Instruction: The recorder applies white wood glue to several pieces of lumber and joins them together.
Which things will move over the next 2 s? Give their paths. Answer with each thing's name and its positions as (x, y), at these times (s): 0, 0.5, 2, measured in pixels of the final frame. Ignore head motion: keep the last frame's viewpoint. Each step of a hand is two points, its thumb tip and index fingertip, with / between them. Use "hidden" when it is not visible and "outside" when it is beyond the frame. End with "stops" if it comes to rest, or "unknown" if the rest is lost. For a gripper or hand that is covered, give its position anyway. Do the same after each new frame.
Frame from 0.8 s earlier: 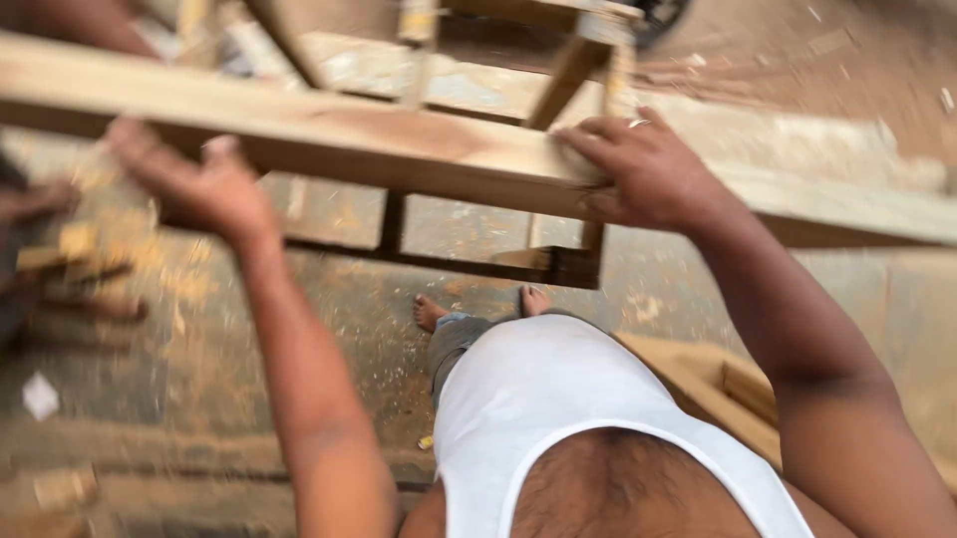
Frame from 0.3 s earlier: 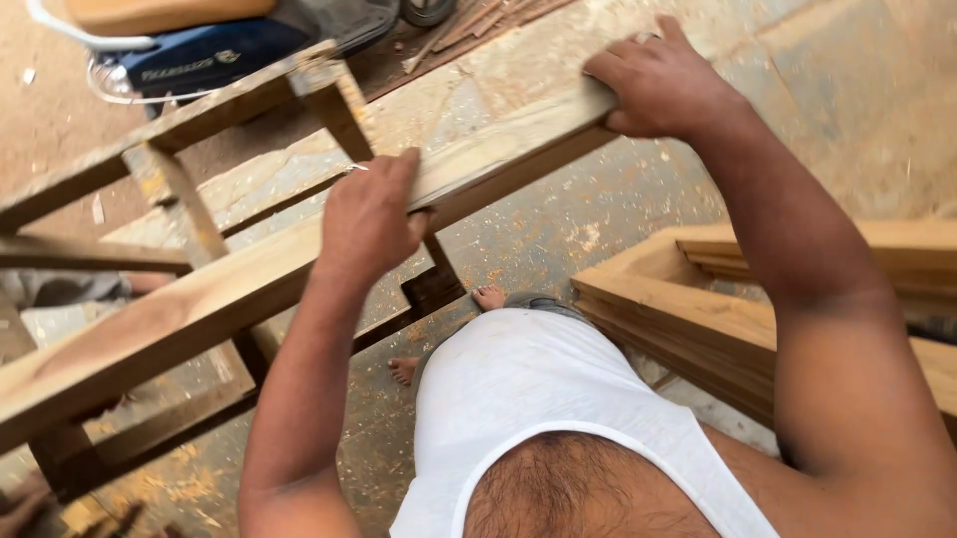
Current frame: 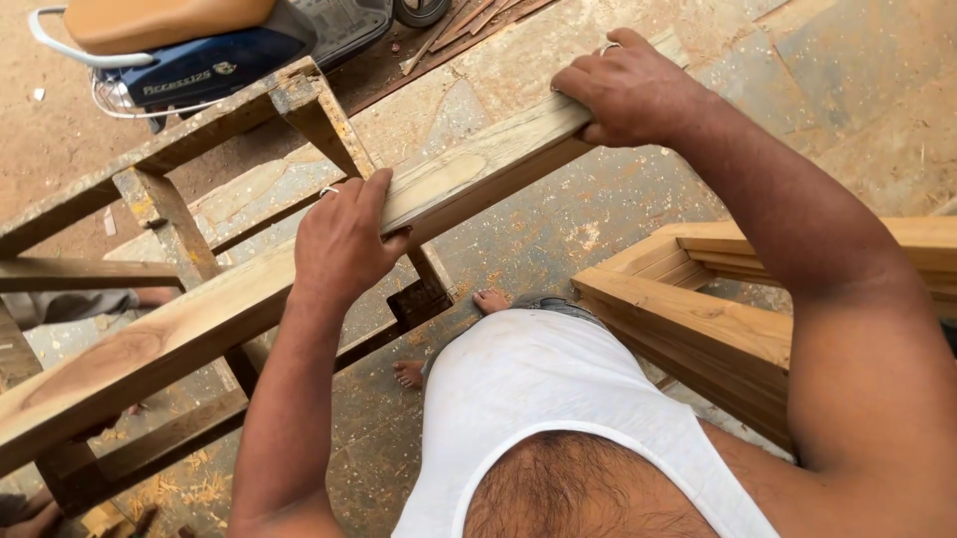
long wooden beam: (277, 284) (192, 341) (88, 358)
left hand: (403, 247)/(377, 174) (384, 254)/(319, 191) outside
right hand: (593, 130)/(566, 88) (499, 167)/(449, 96) outside

